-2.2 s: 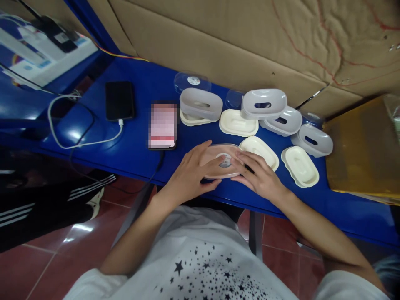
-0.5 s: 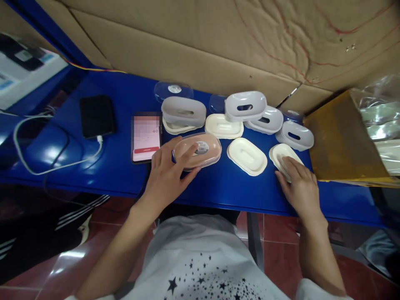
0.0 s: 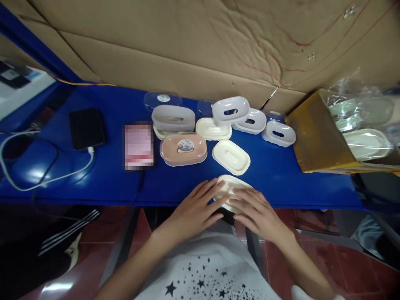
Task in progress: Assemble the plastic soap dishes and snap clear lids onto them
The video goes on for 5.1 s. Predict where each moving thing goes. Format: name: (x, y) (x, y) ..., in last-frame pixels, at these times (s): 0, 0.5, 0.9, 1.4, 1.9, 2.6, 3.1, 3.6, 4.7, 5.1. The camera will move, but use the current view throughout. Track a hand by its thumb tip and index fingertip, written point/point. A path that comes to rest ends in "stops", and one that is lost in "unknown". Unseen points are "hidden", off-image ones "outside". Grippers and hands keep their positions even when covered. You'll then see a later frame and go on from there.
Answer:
cream soap dish base: (231, 190) (201, 183) (179, 184) hidden hidden hidden hidden hidden hidden hidden
lavender soap dish body: (279, 133) (277, 137) (207, 182) (196, 180) (201, 179) (202, 183) (199, 184) (193, 186) (232, 171) (242, 160)
clear lid with sticker: (275, 116) (275, 116) (275, 116) (275, 116) (274, 131) (263, 158) (213, 184) (199, 182) (238, 169) (252, 162)
cream soap dish base: (231, 157) (231, 157) (231, 157) (231, 157) (231, 157) (231, 157) (231, 157) (231, 157) (267, 155) (271, 153)
lavender soap dish body: (231, 111) (231, 111) (231, 111) (231, 111) (231, 111) (231, 111) (231, 111) (231, 111) (231, 111) (225, 117)
left hand: (222, 213)/(230, 198) (191, 197)/(194, 186) (194, 201)/(189, 167) (195, 197)/(195, 175) (194, 194)/(195, 174) (199, 200)/(192, 165) (200, 202)/(188, 162) (200, 204)/(193, 165) (230, 186)/(220, 156) (226, 148)/(234, 129)
right hand: (239, 212)/(230, 198) (274, 152)/(276, 141) (212, 201)/(197, 189) (214, 190)/(201, 176) (263, 142)/(268, 129) (260, 167)/(267, 146) (220, 201)/(212, 175) (206, 203)/(193, 178) (266, 163)/(261, 148) (276, 167)/(272, 153)

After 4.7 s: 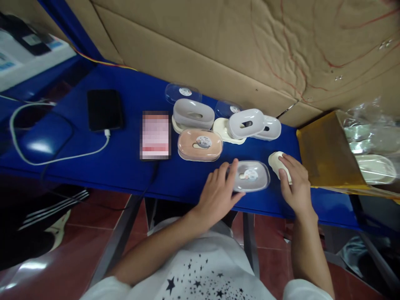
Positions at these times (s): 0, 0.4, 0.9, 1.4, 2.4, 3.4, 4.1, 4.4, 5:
lavender soap dish body: (249, 176) (262, 165) stops
clear lid with sticker: (251, 174) (267, 159) stops
cream soap dish base: (279, 165) (283, 164) (289, 179) (228, 198) hidden hidden hidden hidden hidden
lavender soap dish body: (246, 123) (247, 122) (256, 129) (227, 177) (223, 187) (224, 187) (223, 185) (224, 189) (223, 191)
clear lid with sticker: (228, 109) (228, 109) (228, 109) (228, 109) (228, 109) (231, 109) (226, 185) (226, 188) (226, 190)
left hand: (240, 190)/(237, 159) (244, 152)/(254, 134) (243, 139)/(250, 138) (210, 195)/(222, 193) (217, 202)/(219, 198) (214, 201)/(219, 192) (215, 201)/(216, 164) (215, 205)/(219, 165) (214, 205)/(222, 173)
right hand: (279, 172)/(276, 158) (287, 178)/(284, 163) (282, 205)/(286, 197) (237, 204)/(235, 198) (235, 211)/(231, 188) (227, 120)/(231, 99) (225, 205)/(225, 177) (225, 207)/(223, 181) (232, 220)/(232, 184)

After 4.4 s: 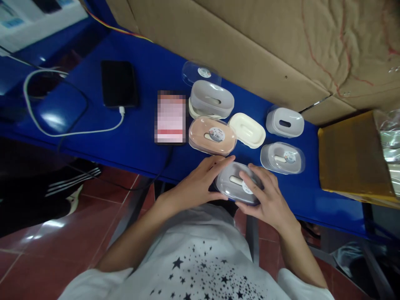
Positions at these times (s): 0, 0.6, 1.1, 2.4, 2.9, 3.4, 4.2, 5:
lavender soap dish body: (282, 158) (282, 158) (306, 154) (311, 154) stops
clear lid with sticker: (287, 156) (287, 156) (311, 151) (316, 151) stops
lavender soap dish body: (238, 182) (237, 184) (242, 181) (254, 157) (257, 132) (255, 128) stops
clear lid with sticker: (242, 182) (242, 185) (247, 181) (260, 156) (262, 130) (260, 126) stops
cream soap dish base: (247, 131) (247, 131) (247, 131) (247, 131) (288, 174) (242, 177) hidden hidden
lavender soap dish body: (285, 122) (285, 122) (285, 122) (285, 122) (285, 122) (287, 122) (244, 178) (242, 177)
left hand: (226, 197)/(237, 158) (225, 197)/(238, 167) (230, 194)/(239, 172) (248, 169)/(254, 149) (258, 152)/(273, 135) (230, 186)/(230, 181) (227, 186)/(240, 161) (228, 188)/(235, 171)
right hand: (236, 201)/(240, 175) (245, 214)/(249, 179) (293, 168)/(302, 154) (263, 180)/(272, 162) (275, 190)/(278, 176) (285, 136)/(285, 124) (242, 196)/(241, 185) (276, 133)/(292, 117)

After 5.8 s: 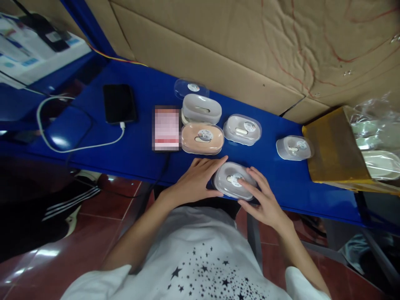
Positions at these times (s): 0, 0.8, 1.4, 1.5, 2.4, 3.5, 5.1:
pink soap dish body: (202, 138) (202, 138) (202, 138) (202, 138) (202, 138) (242, 132) (251, 130)
clear lid with sticker: (204, 135) (204, 135) (204, 135) (204, 135) (204, 135) (247, 129) (256, 127)
lavender soap dish body: (235, 181) (234, 180) (234, 179) (234, 179) (279, 158) (288, 157) (288, 157)
clear lid with sticker: (236, 179) (235, 179) (235, 178) (235, 178) (282, 155) (288, 153) (288, 153)
grey soap dish with cream base: (202, 110) (202, 110) (202, 110) (202, 110) (202, 110) (208, 130) (220, 147)
clear lid with sticker: (192, 88) (192, 88) (192, 88) (192, 88) (192, 88) (192, 88) (200, 99)
left hand: (225, 195)/(229, 157) (225, 193)/(230, 160) (224, 191)/(230, 159) (224, 192)/(230, 159) (187, 115)/(196, 97) (197, 142)/(204, 132) (194, 113)/(196, 94)
right hand: (241, 200)/(239, 181) (241, 196)/(239, 181) (242, 195)/(238, 179) (243, 195)/(238, 178) (263, 174)/(264, 159) (247, 145)/(249, 129) (226, 161)/(217, 153)

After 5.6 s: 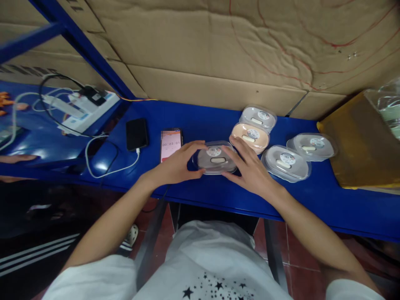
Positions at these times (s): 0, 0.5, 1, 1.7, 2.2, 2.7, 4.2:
pink soap dish body: (250, 137) (250, 137) (250, 137) (250, 137) (248, 135) (229, 143) (222, 142)
clear lid with sticker: (252, 133) (252, 133) (252, 133) (252, 133) (251, 131) (226, 113) (226, 113)
lavender soap dish body: (286, 164) (286, 164) (286, 164) (286, 164) (286, 164) (286, 164) (239, 163)
grey soap dish with cream base: (216, 161) (219, 159) (220, 158) (221, 156) (201, 122) (194, 114) (194, 114)
clear lid with sticker: (216, 155) (219, 155) (219, 154) (221, 151) (202, 117) (195, 108) (195, 108)
left hand: (203, 168)/(208, 148) (212, 172)/(220, 149) (219, 171)/(221, 146) (221, 168)/(222, 143) (204, 132)/(200, 111) (213, 142)/(216, 124) (221, 153)/(225, 148)
right hand: (224, 171)/(220, 146) (224, 172)/(221, 148) (225, 170)/(222, 145) (226, 168)/(224, 143) (233, 155)/(239, 132) (254, 163)/(250, 138) (240, 179)/(230, 169)

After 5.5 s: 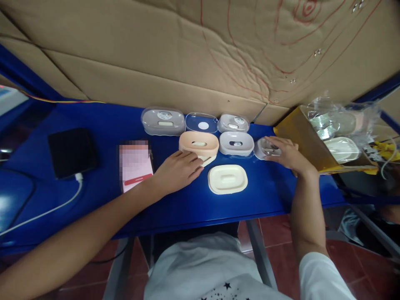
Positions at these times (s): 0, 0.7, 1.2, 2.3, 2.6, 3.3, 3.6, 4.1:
cream soap dish base: (206, 158) (206, 157) (206, 158) (203, 158) (203, 159) (203, 159) (203, 159) (199, 163)
lavender soap dish body: (267, 150) (262, 152) (273, 141) (279, 141) stops
clear lid with sticker: (269, 146) (259, 130) (259, 130) hidden hidden hidden hidden hidden
left hand: (200, 166)/(199, 167) (201, 168)/(200, 167) (201, 169)/(200, 167) (201, 171)/(201, 167) (201, 171)/(201, 167) (200, 171)/(201, 168) (201, 171)/(201, 168) (193, 160)/(196, 160)
right hand: (264, 155)/(263, 139) (258, 158)/(255, 151) (256, 142)/(254, 133) (243, 133)/(239, 132) (237, 133)/(232, 133) (235, 133)/(230, 131) (244, 125)/(240, 120) (230, 140)/(227, 138)

